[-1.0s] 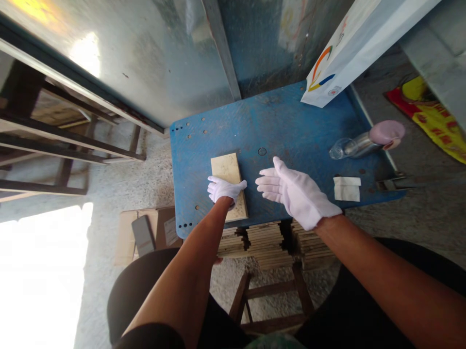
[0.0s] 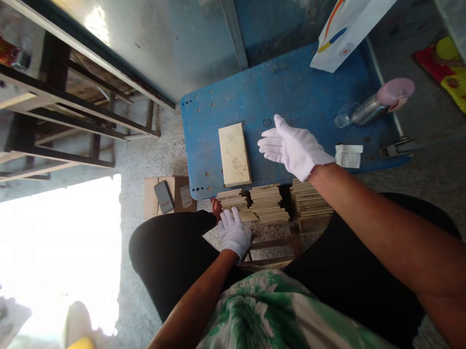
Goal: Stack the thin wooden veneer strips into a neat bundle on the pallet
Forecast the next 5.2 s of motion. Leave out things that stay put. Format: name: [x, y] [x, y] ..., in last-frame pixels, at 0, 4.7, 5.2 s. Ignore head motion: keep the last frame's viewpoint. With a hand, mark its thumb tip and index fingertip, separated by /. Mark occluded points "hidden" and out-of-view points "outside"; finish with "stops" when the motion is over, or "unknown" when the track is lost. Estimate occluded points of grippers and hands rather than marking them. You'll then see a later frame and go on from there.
thin wooden veneer strip: [239, 214] [231, 155] [231, 155]
left hand: [249, 231]/[234, 210] [219, 155]/[220, 158] [227, 165]/[227, 162]
right hand: [279, 107]/[262, 131] [238, 146]/[245, 152] [235, 151]/[241, 151]

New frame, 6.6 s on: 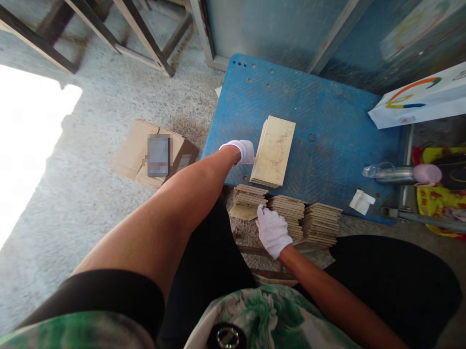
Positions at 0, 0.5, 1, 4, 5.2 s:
thin wooden veneer strip: [244, 211] [245, 212] [243, 223] [274, 149] [274, 149]
right hand: [261, 220]/[261, 207] [261, 224]/[260, 208] [254, 232]/[255, 224] [298, 134]/[297, 131] [267, 216]/[261, 204]

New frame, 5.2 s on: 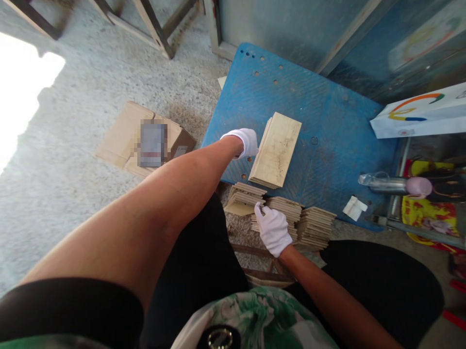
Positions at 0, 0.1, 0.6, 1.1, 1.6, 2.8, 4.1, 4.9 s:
thin wooden veneer strip: [240, 207] [239, 207] [238, 211] [236, 218] [250, 224] [285, 147] [280, 146] [280, 146]
left hand: [258, 155]/[251, 149] [257, 156]/[252, 150] [258, 156]/[248, 153] [259, 156]/[250, 155] [264, 158]/[257, 161] [287, 139]/[273, 142] [276, 152]/[273, 150] unknown
right hand: [264, 217]/[258, 204] [263, 217]/[257, 204] [256, 220]/[250, 210] [243, 227]/[245, 224] [262, 220]/[264, 223] [299, 142]/[298, 146] [304, 142]/[299, 144] [262, 209]/[257, 202]

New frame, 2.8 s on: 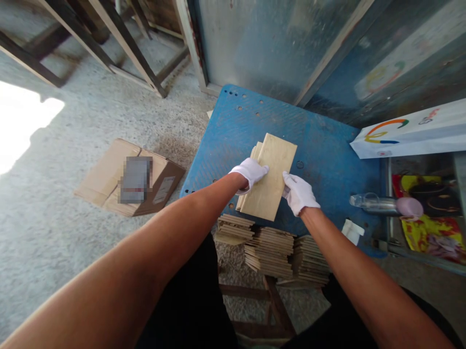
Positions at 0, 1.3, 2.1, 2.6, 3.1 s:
left hand: [270, 169]/[258, 172] [261, 181]/[259, 179] unknown
right hand: [282, 171]/[283, 174] [287, 171]/[284, 172] [252, 243]/[247, 235] [250, 244]/[246, 235] [248, 253]/[242, 241]

